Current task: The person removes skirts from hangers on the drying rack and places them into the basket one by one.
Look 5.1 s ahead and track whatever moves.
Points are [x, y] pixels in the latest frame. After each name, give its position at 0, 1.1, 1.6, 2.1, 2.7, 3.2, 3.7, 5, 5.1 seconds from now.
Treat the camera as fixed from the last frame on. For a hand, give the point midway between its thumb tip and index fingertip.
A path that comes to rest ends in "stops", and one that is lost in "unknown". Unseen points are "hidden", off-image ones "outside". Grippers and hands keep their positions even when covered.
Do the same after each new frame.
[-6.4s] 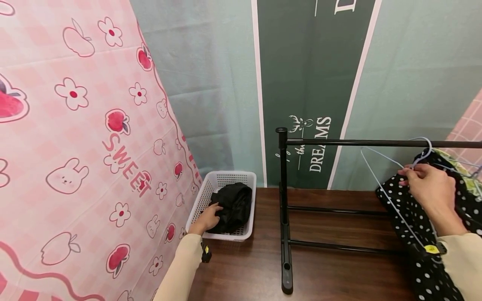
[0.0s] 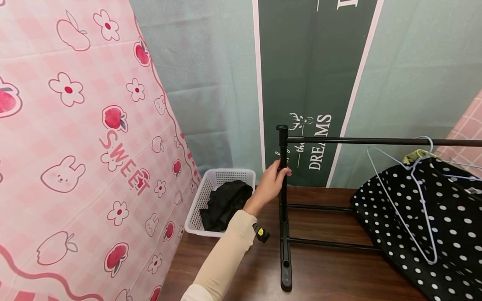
black polka-dot skirt: hidden hidden hidden [411, 230] [402, 230] [394, 230] [386, 230] [380, 233] [380, 232]
light blue wire hanger: hidden hidden hidden [458, 180] [439, 180] [421, 180] [405, 180] [383, 181] [382, 180]
left hand: [295, 168] [295, 168] [295, 168] [293, 169] [287, 171] [293, 175] [317, 193] [311, 195] [308, 193]

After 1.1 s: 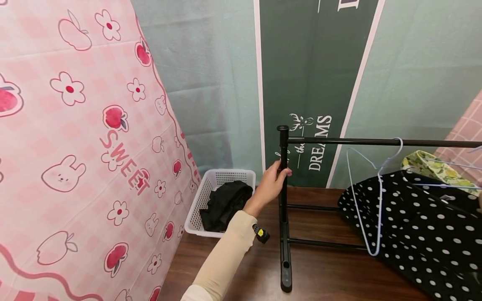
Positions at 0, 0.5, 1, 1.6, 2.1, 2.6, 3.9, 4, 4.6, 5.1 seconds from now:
black polka-dot skirt: hidden hidden [411, 231] [402, 231] [394, 231] [386, 231] [380, 233] stops
light blue wire hanger: hidden hidden [458, 181] [439, 181] [421, 181] [405, 181] [384, 182] stops
left hand: [296, 169] [295, 169] [294, 169] [287, 171] [294, 176] [317, 193] [311, 196] [309, 194] [301, 190] [306, 192]

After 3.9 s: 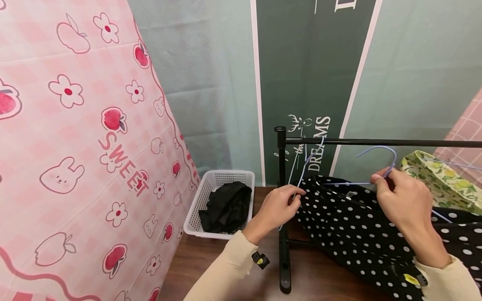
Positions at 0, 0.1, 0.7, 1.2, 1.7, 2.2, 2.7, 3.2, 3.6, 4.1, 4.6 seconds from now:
black polka-dot skirt: [377, 234] [377, 234] [373, 234] [374, 233] [371, 233] [369, 234] [358, 233] [348, 231] [340, 227] [331, 225] [323, 225]
light blue wire hanger: [380, 182] [379, 182] [380, 184] [381, 184] [377, 182] [374, 181] [364, 179] [352, 179] [340, 177] [333, 176] [327, 176]
left hand: [309, 197] [306, 194] [299, 191] [303, 192] [304, 196] [300, 194] [296, 192] [291, 193] [288, 191] [280, 186] [274, 182]
right hand: [385, 178] [384, 178] [385, 178] [385, 179] [382, 178] [378, 175] [369, 174] [356, 173] [348, 175] [340, 172] [332, 174]

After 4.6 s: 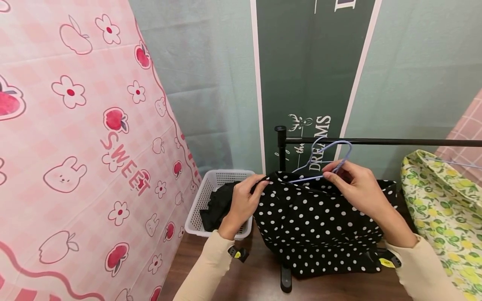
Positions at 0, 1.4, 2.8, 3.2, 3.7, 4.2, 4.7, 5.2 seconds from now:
black polka-dot skirt: [322, 224] [313, 224] [314, 226] stops
left hand: [273, 181] [264, 181] [257, 182] [257, 181] [255, 182] [255, 182] [255, 182] [252, 183]
right hand: [332, 174] [333, 175] [338, 177] [339, 178] [341, 177] [343, 178] [347, 178] [355, 176]

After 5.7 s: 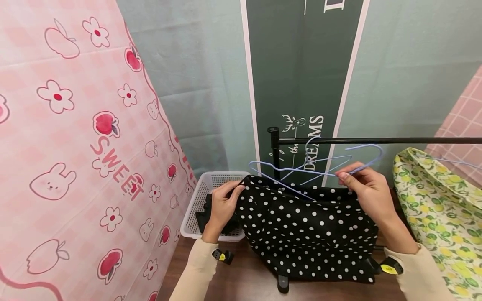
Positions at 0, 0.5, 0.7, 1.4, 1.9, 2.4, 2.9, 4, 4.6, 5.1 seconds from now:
black polka-dot skirt: [307, 230] [306, 232] [305, 232] [296, 234] [291, 235] [291, 235] [290, 235] [279, 235] [274, 235] [269, 233]
light blue wire hanger: [328, 177] [326, 175] [325, 175] [323, 169] [322, 165] [326, 163] [335, 161] [339, 163] [337, 169] [340, 174]
left hand: [248, 187] [253, 189] [254, 189] [248, 187] [246, 188] [247, 187] [244, 187] [238, 184] [233, 181] [227, 176]
right hand: [347, 174] [346, 171] [346, 171] [347, 165] [348, 162] [354, 160] [363, 158] [366, 160] [361, 164] [363, 170]

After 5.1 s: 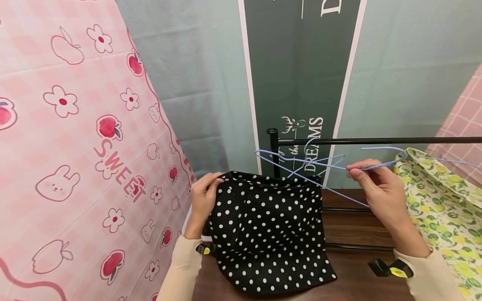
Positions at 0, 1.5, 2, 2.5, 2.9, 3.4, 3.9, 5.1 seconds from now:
black polka-dot skirt: [267, 232] [243, 216] [234, 211] [224, 207] [215, 200] [211, 197] [210, 193] [216, 182]
light blue wire hanger: [337, 174] [354, 183] [363, 186] [365, 188] [365, 189] [366, 190] [373, 191] [370, 193]
left hand: [227, 177] [201, 155] [189, 148] [177, 140] [165, 135] [160, 134] [158, 132] [178, 139]
right hand: [360, 170] [378, 179] [387, 181] [389, 183] [388, 183] [389, 183] [397, 183] [390, 186]

